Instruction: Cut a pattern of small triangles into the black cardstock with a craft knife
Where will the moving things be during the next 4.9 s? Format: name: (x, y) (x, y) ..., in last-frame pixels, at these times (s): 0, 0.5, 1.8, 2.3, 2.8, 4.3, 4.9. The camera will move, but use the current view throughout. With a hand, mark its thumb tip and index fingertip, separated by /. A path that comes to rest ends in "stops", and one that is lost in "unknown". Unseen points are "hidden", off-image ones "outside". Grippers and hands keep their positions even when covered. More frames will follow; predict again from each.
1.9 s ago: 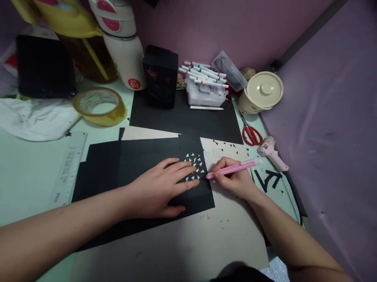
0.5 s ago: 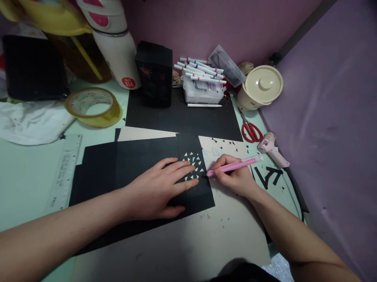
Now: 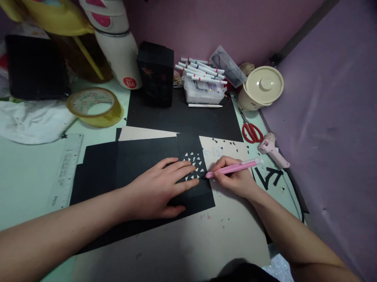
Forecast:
pink craft knife: (234, 168) (236, 166) (239, 194) (237, 194) (230, 206) (232, 210) (229, 208)
right hand: (213, 173)/(214, 174) (214, 173)/(216, 174) (215, 180)/(216, 182) (213, 180)/(214, 183) (210, 184)/(213, 191) (214, 185)/(215, 195) (212, 184)/(213, 193)

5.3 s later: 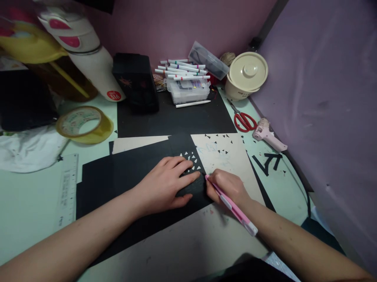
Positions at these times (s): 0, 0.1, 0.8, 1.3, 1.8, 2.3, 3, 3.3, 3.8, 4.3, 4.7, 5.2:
pink craft knife: (230, 204) (230, 204) (229, 201) (229, 204) (229, 203) (232, 202) (237, 185) (234, 183) (233, 182) (235, 180) stops
right hand: (210, 180)/(214, 192) (210, 180)/(213, 191) (208, 180)/(210, 188) (208, 181)/(211, 190) (209, 181)/(213, 191) (211, 180)/(213, 189) (213, 180)/(208, 179) (213, 177)/(205, 178) (212, 176)/(204, 178) (213, 175)/(207, 179) stops

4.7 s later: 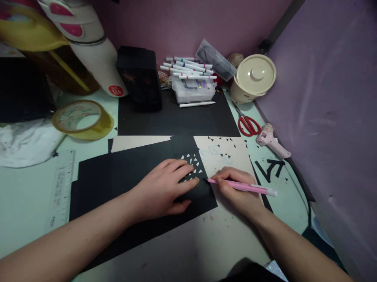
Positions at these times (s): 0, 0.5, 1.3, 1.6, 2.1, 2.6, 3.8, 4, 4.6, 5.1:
pink craft knife: (242, 186) (241, 187) (237, 188) (237, 189) (237, 191) (240, 191) (240, 192) (235, 187) (217, 189) (236, 176)
right hand: (218, 178)/(214, 185) (218, 179)/(213, 184) (214, 181)/(208, 183) (214, 182)/(208, 184) (215, 183)/(209, 184) (216, 183)/(210, 184) (217, 182)/(211, 177) (216, 178)/(211, 165) (205, 179)/(199, 177) (221, 165)/(224, 162)

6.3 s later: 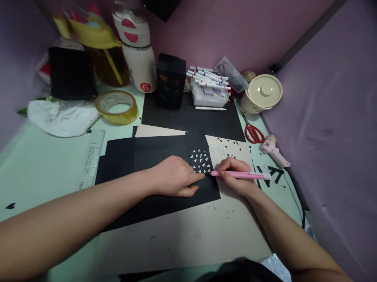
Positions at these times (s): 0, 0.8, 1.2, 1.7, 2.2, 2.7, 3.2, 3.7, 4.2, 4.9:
pink craft knife: (239, 175) (239, 175) (239, 175) (244, 173) (238, 174) (237, 183) (232, 185) (267, 176) (270, 180) (246, 185)
left hand: (195, 186)/(203, 178) (196, 185)/(204, 177) (196, 185)/(203, 178) (200, 186)/(199, 178) (198, 185)/(195, 181) (197, 191)/(196, 187) unknown
right hand: (219, 173)/(221, 176) (219, 172)/(223, 177) (219, 173)/(222, 177) (224, 165)/(223, 158) (223, 165)/(224, 154) (219, 170)/(216, 165) (225, 174)/(215, 168) (248, 159)/(249, 153) (246, 168)/(235, 166) (221, 174)/(222, 177)

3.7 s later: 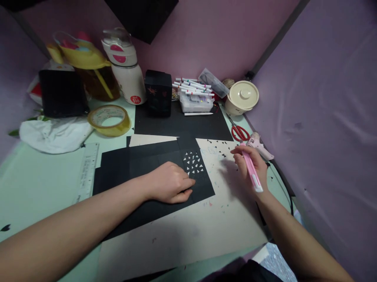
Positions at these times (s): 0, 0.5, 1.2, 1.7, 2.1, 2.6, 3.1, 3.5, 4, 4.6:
pink craft knife: (251, 168) (254, 172) (235, 179) (235, 182) (231, 182) (230, 181) (231, 181) (230, 174) stops
black cardstock with triangle cutouts: (153, 182) (152, 183) (149, 181) (150, 178) (148, 177) (148, 178) (149, 178) (150, 189) (153, 192) (153, 192)
right hand: (234, 155)/(235, 150) (233, 163)/(225, 163) (212, 172)/(214, 175) (213, 170)/(215, 173) (210, 170)/(212, 174) (210, 169)/(212, 174) (211, 169)/(213, 174) (210, 167)/(213, 170) stops

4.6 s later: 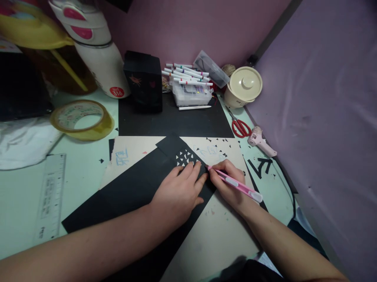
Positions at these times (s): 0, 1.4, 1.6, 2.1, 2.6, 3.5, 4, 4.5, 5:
pink craft knife: (234, 183) (233, 188) (232, 188) (229, 191) (232, 193) (229, 192) (231, 194) (230, 194) (246, 171)
right hand: (212, 170)/(213, 173) (212, 172)/(213, 175) (211, 172)/(212, 176) (210, 173)/(212, 178) (211, 175)/(216, 183) (210, 174)/(213, 181) (211, 174)/(215, 183) (210, 173)/(213, 182) (220, 167)/(220, 164)

